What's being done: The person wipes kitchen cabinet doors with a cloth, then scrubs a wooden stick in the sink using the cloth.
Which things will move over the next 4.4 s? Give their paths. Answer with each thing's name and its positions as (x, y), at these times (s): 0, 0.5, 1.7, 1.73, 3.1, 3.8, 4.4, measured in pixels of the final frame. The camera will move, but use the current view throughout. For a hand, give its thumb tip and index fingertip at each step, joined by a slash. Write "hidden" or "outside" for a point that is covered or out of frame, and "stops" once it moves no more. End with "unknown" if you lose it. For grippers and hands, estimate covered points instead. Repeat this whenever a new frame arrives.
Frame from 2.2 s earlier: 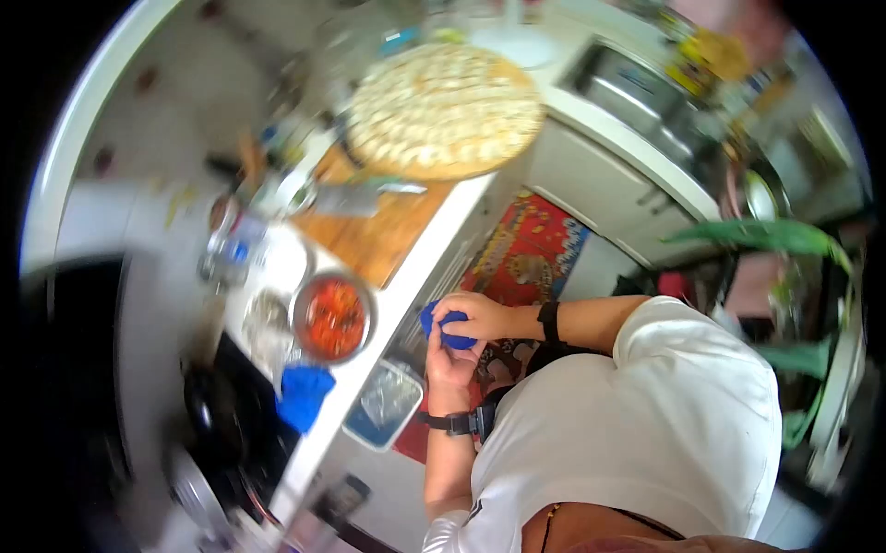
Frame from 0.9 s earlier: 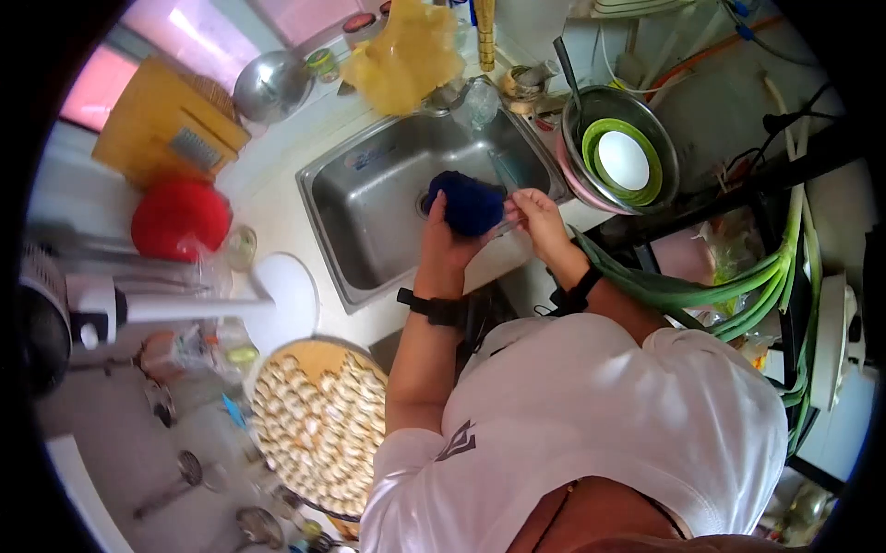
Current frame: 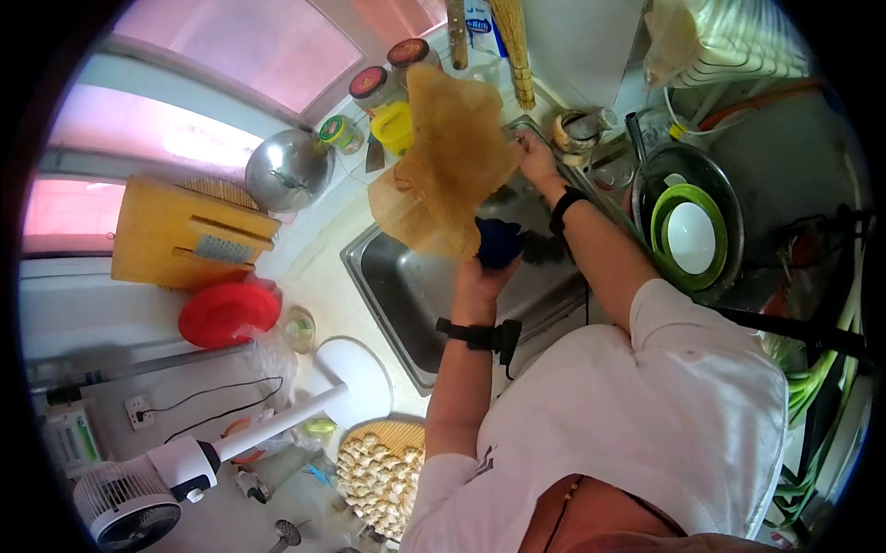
blue cleaning cloth: (497, 242) (491, 234) (459, 272) (462, 275) (476, 270) (452, 275) (447, 256)
bunch of long green onions: (824, 371) (824, 371) (824, 371) (824, 371) (824, 371) (824, 371) (832, 417)
metal faucet handle: (514, 140) (523, 148) hidden hidden hidden (559, 239) (559, 239)
left hand: (470, 232)/(489, 221) (454, 220)/(476, 215) (454, 259)/(467, 250) (451, 258)/(464, 250) (472, 265)/(481, 249) (474, 275)/(466, 260) (469, 258)/(461, 242)
right hand: (509, 143)/(515, 131) (512, 150)/(521, 143) (451, 272)/(450, 247) (453, 270)/(452, 245) (485, 283)/(494, 254) (647, 355)/(641, 348) (839, 424)/(847, 428)

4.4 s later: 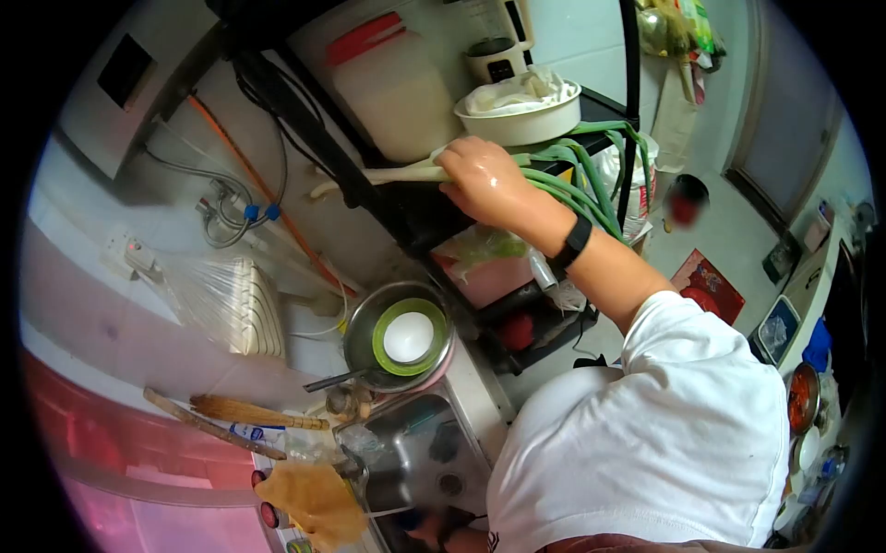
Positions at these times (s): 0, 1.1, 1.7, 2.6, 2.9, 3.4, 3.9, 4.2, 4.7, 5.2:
blue cleaning cloth: (408, 520) (419, 515) (420, 509) (407, 500) (402, 494) (405, 498) (410, 486) (409, 483) (413, 485) (418, 491)
bunch of long green onions: (478, 173) (484, 154) (502, 161) (499, 161) (499, 161) (502, 158) (504, 159) (488, 133) (449, 44) (479, 90)
white basin with white cloth inside: (519, 111) (519, 111) (519, 111) (548, 97) (528, 91) (536, 104) stops
left hand: (416, 505)/(400, 507) (426, 503)/(418, 507) (426, 494)/(417, 495) (418, 491)/(412, 486) (414, 479)/(409, 476) (395, 505)/(401, 493) (396, 494)/(406, 477) (398, 488)/(405, 475) (401, 492)/(409, 477) (403, 498)/(407, 486)
right hand: (450, 183)/(447, 169) (473, 165)/(466, 152) (495, 187)/(486, 147) (572, 121)/(578, 109) (556, 113)/(560, 98) (563, 190)/(582, 136) (563, 218)/(559, 147) (562, 163)/(533, 114) (500, 14)/outside (521, 79)/(488, 47)

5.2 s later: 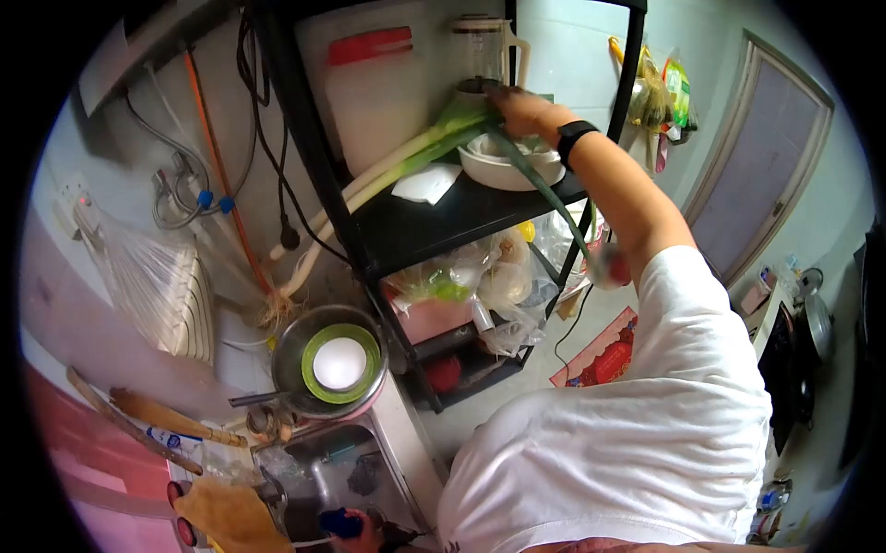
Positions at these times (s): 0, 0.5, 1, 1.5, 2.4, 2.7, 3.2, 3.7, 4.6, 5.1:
blue cleaning cloth: (341, 523) (330, 524) (338, 529) (338, 536) (346, 537) (342, 535) (364, 531) stops
bunch of long green onions: (457, 126) (437, 134) (348, 232) stops
left hand: (325, 528)/(328, 516) (323, 531)/(323, 523) (329, 539)/(328, 531) (344, 549)/(348, 552) (336, 548)/(334, 543) (331, 543)/(333, 531) (349, 534)/(347, 526) (351, 539)/(351, 528) stops
right hand: (506, 124)/(484, 86) (482, 156)/(444, 133) (337, 515)/(333, 504) (313, 517)/(313, 515) (357, 530)/(348, 529) (336, 534)/(330, 535) (259, 477)/(256, 473) (186, 466)/(185, 460) (169, 461)/(166, 446) (163, 457)/(159, 443)

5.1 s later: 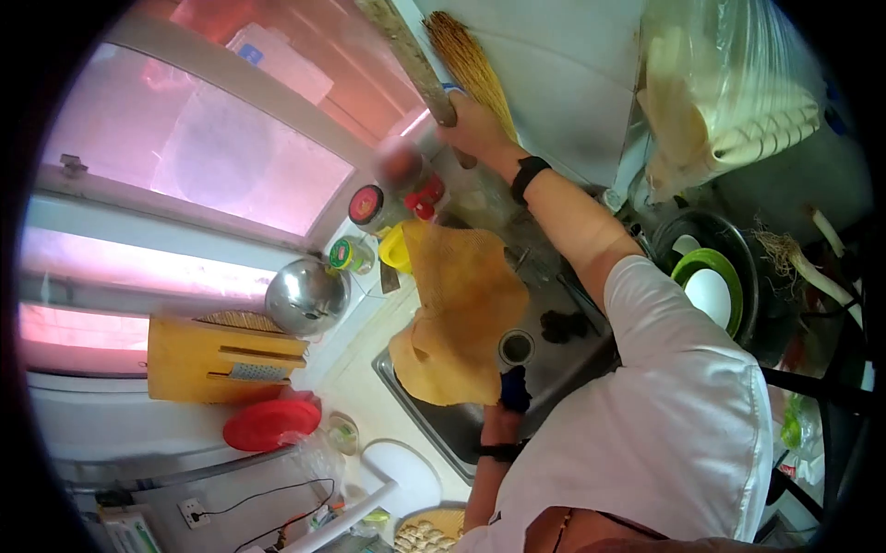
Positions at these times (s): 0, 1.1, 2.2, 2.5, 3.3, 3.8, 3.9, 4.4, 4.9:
blue cleaning cloth: (514, 390) (519, 413) (462, 392) (465, 391) (461, 392) (466, 393) (467, 393) (487, 377) (478, 411)
long wooden stick: (419, 69) (586, 426) (491, 406) (494, 396) (493, 410) (501, 407) (502, 407) (500, 416) hidden
left hand: (496, 376)/(512, 371) (503, 397)/(510, 397) (465, 395)/(464, 390) (474, 380)/(466, 381) (464, 386)/(460, 387) (473, 383)/(466, 383) (474, 384)/(467, 382) (474, 395)/(468, 378) (449, 396)/(465, 379)
right hand: (439, 132)/(449, 112) (531, 382)/(526, 360) (503, 383)/(500, 369) (508, 368)/(505, 355) (510, 247)/(521, 244) (506, 244)/(519, 237) (507, 246)/(521, 238) (479, 344)/(470, 335) (480, 397)/(467, 385)

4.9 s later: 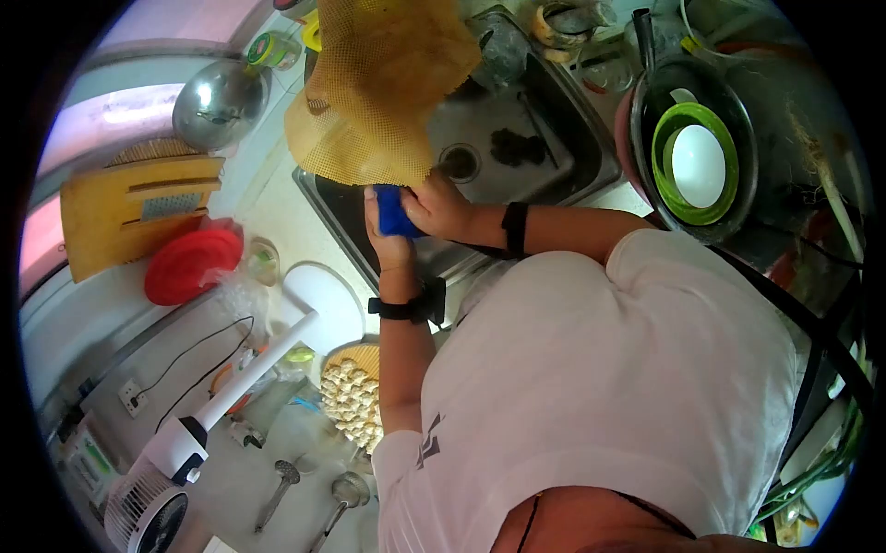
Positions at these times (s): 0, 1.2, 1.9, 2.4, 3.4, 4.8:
blue cleaning cloth: (397, 212) (444, 181) (449, 207) (429, 213) (403, 257) (455, 198)
long wooden stick: hidden (404, 201) (402, 220) (400, 226) hidden (434, 255)
left hand: (365, 193)/(387, 174) (347, 220)/(377, 211) (384, 244)/(370, 228) (391, 254)/(365, 220) (419, 256)/(373, 231) (432, 317)/(427, 282)
right hand: (401, 193)/(386, 175) (436, 172)/(433, 168) (416, 184)/(422, 188) (408, 198)/(410, 199) (396, 249)/(401, 248) (431, 177)/(436, 175)

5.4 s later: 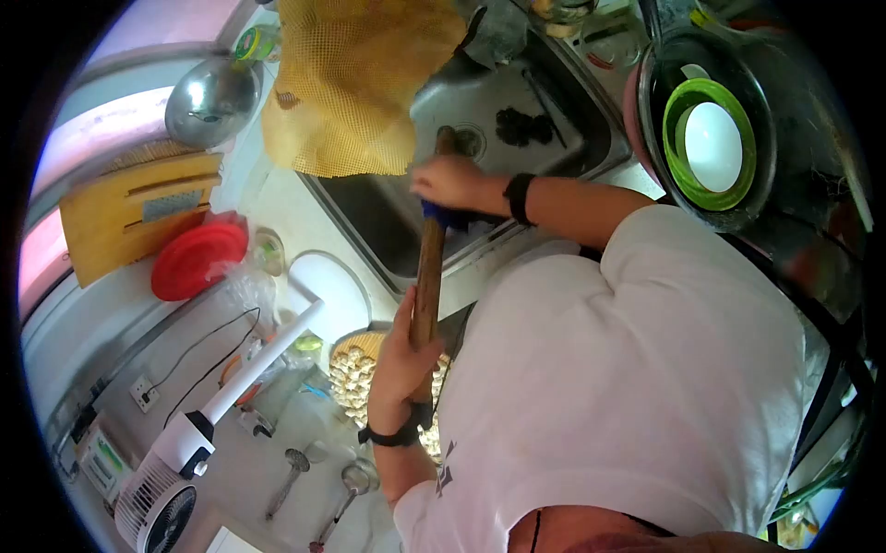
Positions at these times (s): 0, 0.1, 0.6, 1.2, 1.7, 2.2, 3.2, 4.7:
blue cleaning cloth: (446, 214) (453, 174) (457, 144) (438, 156) (461, 111) (447, 165) (419, 229) (429, 110)
long wooden stick: (431, 263) (435, 261) (437, 246) (440, 217) (451, 231) (438, 217) (431, 190) (437, 236)
left hand: (438, 345)/(413, 292) (440, 358)/(416, 302) (421, 329)/(435, 291) (461, 303)/(428, 251) (444, 332)/(429, 277) (450, 284)/(448, 264) (451, 272)/(451, 262) (447, 317)/(449, 293)
right hand: (415, 188)/(424, 184) (425, 153)/(437, 150) (449, 106)/(440, 127) (418, 178)/(423, 181) (440, 118)/(448, 123) (415, 188)/(423, 192) (428, 255)/(433, 244) (429, 110)/(431, 97)

